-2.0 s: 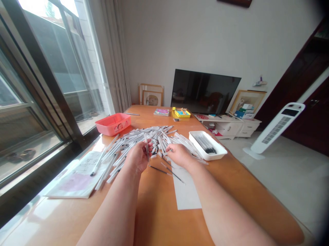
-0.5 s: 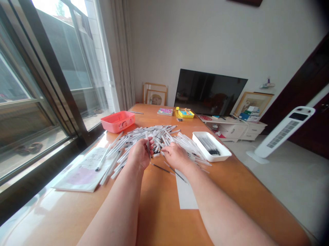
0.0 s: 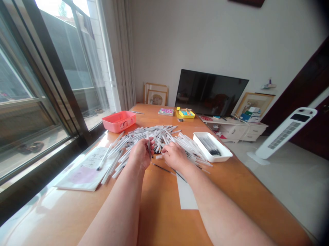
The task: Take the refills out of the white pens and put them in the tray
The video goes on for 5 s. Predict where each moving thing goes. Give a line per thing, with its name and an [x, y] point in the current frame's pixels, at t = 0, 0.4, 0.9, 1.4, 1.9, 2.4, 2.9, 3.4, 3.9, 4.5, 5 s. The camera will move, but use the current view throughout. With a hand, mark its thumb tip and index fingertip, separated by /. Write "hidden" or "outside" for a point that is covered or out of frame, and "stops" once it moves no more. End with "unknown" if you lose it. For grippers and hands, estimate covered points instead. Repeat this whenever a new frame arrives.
white pen with black tip: [149, 146] [149, 146] [151, 148] [158, 147] [167, 149] [167, 151] [168, 151] [170, 149] stops
left hand: [150, 141]/[153, 138] [150, 142]/[152, 139] [151, 142]/[154, 139] [160, 142]/[163, 141] [169, 145]/[172, 148] [169, 146]/[173, 149] [170, 147]/[173, 152] [175, 149]/[174, 155] stops
right hand: [166, 153]/[163, 153] [173, 151]/[170, 150] [168, 153]/[167, 155] [174, 143]/[171, 141] [177, 138]/[175, 137] [176, 140]/[174, 140] [176, 143]/[174, 143] [175, 141]/[179, 147] [176, 140]/[178, 146] stops

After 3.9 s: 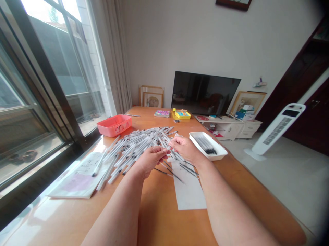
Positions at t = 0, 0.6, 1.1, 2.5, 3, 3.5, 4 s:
white pen with black tip: [166, 150] [166, 149] [165, 149] [166, 150] [166, 150] [128, 180] [121, 188]
left hand: [169, 150]/[170, 156] [170, 149]/[170, 155] [170, 149]/[169, 155] [170, 150]/[170, 156] [170, 148]/[172, 155] [171, 153]/[167, 157] [166, 149]/[163, 152]
right hand: [170, 141]/[173, 148] [169, 142]/[174, 149] [169, 141]/[173, 147] [172, 139]/[173, 144] [173, 137]/[173, 142] [171, 138]/[172, 143] [173, 136]/[170, 141]

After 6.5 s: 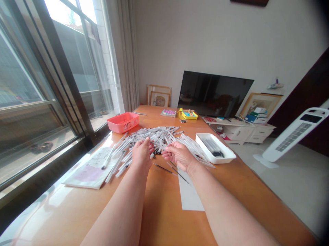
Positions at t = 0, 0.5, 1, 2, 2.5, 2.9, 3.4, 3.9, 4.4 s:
white pen with black tip: hidden hidden [158, 146] [159, 144] [164, 143] [164, 143] [173, 139] [219, 130] [229, 139]
left hand: [151, 137]/[149, 141] [154, 137]/[152, 142] [156, 137]/[153, 143] [155, 139]/[153, 143] [158, 138]/[157, 140] [159, 138]/[158, 140] [160, 138]/[158, 139] [160, 142]/[159, 141] [160, 142]/[159, 142]
right hand: [166, 148]/[168, 148] [165, 148]/[165, 148] [165, 147]/[166, 148] [165, 145]/[166, 147] [168, 145]/[169, 148] [170, 147]/[170, 148] [178, 144]/[178, 146] [232, 131]/[235, 131] [232, 123]/[231, 122]

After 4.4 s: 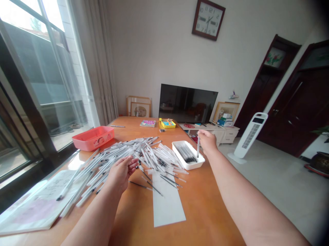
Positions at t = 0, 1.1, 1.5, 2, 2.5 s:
white pen with black tip: [198, 146] [184, 153] [183, 153] hidden hidden
left hand: [134, 158]/[133, 157] [133, 157]/[131, 158] [131, 156]/[129, 157] [127, 156]/[125, 156] [123, 155]/[121, 155]
right hand: [198, 132]/[199, 130] [185, 152]/[184, 152] [185, 149]/[185, 150] [172, 163]/[170, 163] [164, 170]/[167, 171]

